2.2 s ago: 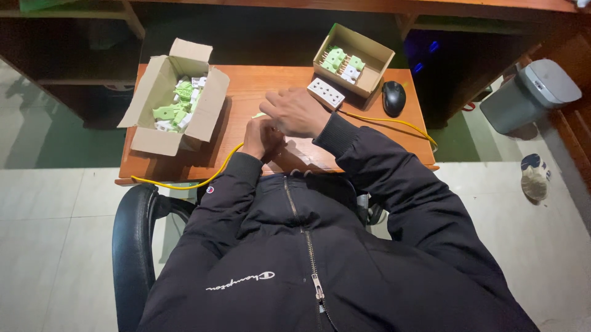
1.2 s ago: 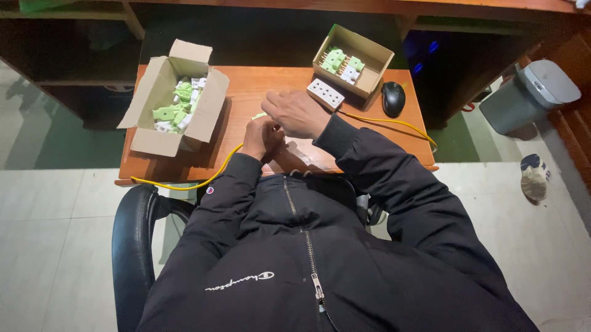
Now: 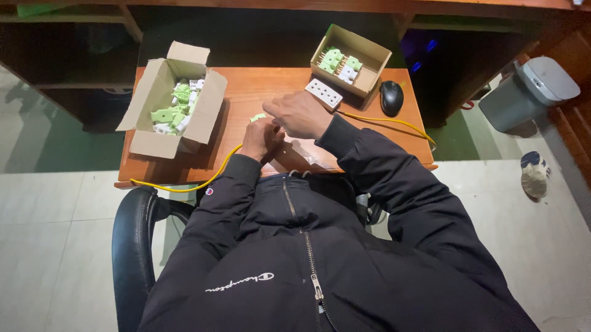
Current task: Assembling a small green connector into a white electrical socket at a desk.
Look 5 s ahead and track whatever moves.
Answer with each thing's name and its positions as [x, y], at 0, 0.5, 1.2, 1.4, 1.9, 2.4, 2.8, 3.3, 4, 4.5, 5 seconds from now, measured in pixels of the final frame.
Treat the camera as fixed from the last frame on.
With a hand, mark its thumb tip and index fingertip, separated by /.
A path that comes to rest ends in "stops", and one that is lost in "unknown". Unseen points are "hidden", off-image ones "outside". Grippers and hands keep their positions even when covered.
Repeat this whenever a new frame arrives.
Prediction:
left hand: [284, 129]/[274, 133] [287, 134]/[279, 134] [287, 130]/[278, 136] [287, 132]/[279, 136] [287, 131]/[280, 133] [282, 133]/[278, 133] [283, 133]/[278, 134] [284, 134]/[280, 136] [281, 134]/[282, 118] [289, 120]/[290, 103] [290, 126]/[293, 108]
right hand: [273, 122]/[267, 107] [278, 125]/[279, 113] [281, 120]/[277, 108] [280, 122]/[276, 107] [282, 114]/[278, 109] [286, 118]/[272, 114] [286, 124]/[274, 114] [288, 118]/[274, 111] [295, 99]/[288, 87] [308, 116]/[308, 114] [296, 120]/[293, 113]

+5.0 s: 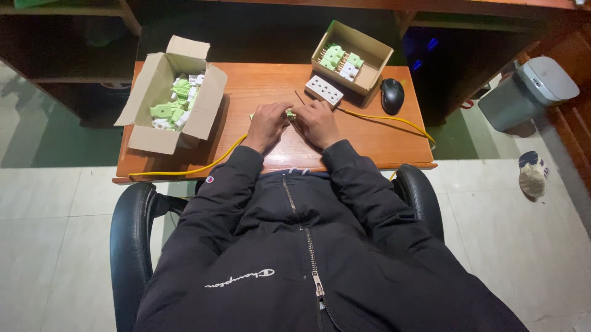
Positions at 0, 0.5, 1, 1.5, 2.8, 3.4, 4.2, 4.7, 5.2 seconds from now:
left hand: [290, 123]/[293, 106] [292, 124]/[297, 108] [287, 123]/[289, 108] [286, 124]/[287, 109] [285, 123]/[288, 123] [282, 124]/[285, 125] [282, 125]/[286, 125] [277, 123]/[284, 119] [276, 126]/[279, 127]

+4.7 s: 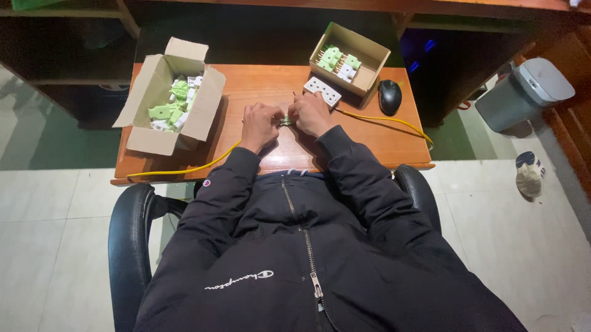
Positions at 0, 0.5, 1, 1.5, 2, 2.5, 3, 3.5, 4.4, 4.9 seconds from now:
green plug cover: hidden hidden hidden hidden hidden [276, 110] [279, 117] [284, 115] stops
left hand: [276, 124]/[283, 120] [275, 127]/[278, 128] [270, 125]/[278, 123] [274, 121]/[278, 119] [257, 115]/[257, 105] [281, 114]/[280, 100] [286, 126]/[287, 109] [285, 125]/[286, 104] [282, 122]/[282, 111] [281, 125]/[279, 114]
right hand: [296, 114]/[293, 119] [295, 116]/[294, 120] [294, 115]/[293, 119] [292, 115]/[292, 120] [294, 116]/[291, 120] [292, 117]/[292, 120] [288, 119]/[290, 114] [290, 118]/[290, 115] [292, 117]/[292, 116] [293, 120]/[286, 107]

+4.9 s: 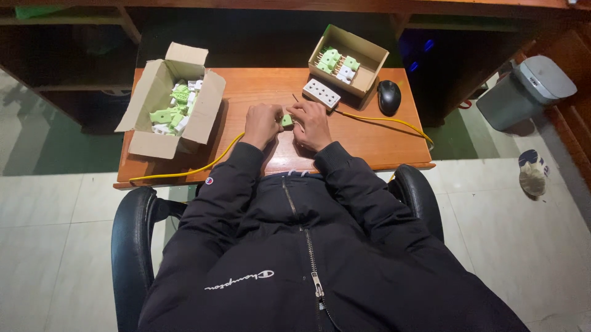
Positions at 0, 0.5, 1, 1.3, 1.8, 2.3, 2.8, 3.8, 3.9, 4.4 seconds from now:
green two-pin plug body: [287, 121] [287, 122] [273, 110] [273, 108] [283, 108] [286, 111] [287, 113] stops
green plug cover: [287, 120] [287, 121] [273, 108] [273, 106] [283, 108] [286, 111] stops
red and yellow screwdriver: [296, 100] [298, 100] [305, 110] [299, 103] [298, 101] stops
left hand: [282, 129]/[279, 118] [285, 128]/[279, 124] [276, 117]/[273, 108] [276, 116]/[273, 103] [285, 115]/[280, 108] [290, 120]/[286, 110] [291, 122]/[287, 112] [277, 120]/[278, 124] [278, 121]/[280, 124] [279, 121]/[283, 112]
right hand: [293, 123]/[286, 110] [281, 129]/[286, 119] [296, 109]/[298, 100] [289, 114]/[290, 116] [290, 113]/[294, 112] [286, 115]/[288, 115] [286, 114]/[288, 99] stops

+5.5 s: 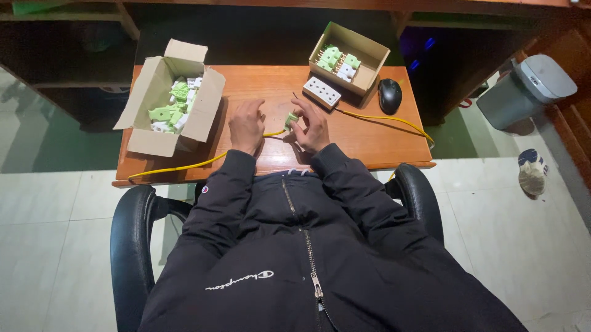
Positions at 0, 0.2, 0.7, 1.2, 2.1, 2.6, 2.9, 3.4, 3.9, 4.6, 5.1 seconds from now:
green two-pin plug body: [292, 120] [292, 120] [291, 120] [287, 120] [286, 116] [281, 112] [273, 107] [267, 101] stops
green plug cover: [292, 118] [292, 118] [291, 118] [287, 118] [285, 114] [280, 112] [271, 107] [265, 101] stops
red and yellow screwdriver: [295, 96] [297, 96] [297, 96] [299, 100] [297, 99] [296, 99] [299, 101] [304, 107] [296, 114] stops
left hand: [263, 114]/[264, 101] [278, 120]/[274, 117] [277, 117]/[275, 120] [288, 114]/[291, 112] [286, 114]/[288, 111] [288, 124]/[281, 112] [280, 116]/[270, 109] [271, 111]/[263, 105] stops
right hand: [289, 122]/[292, 99] [290, 123]/[293, 99] [289, 122]/[292, 100] [283, 122]/[284, 103] [283, 120]/[286, 102] [285, 114]/[289, 98] [297, 120]/[299, 106] [308, 109]/[305, 105] [300, 114]/[298, 114] [304, 114]/[301, 110] [298, 116]/[307, 110]

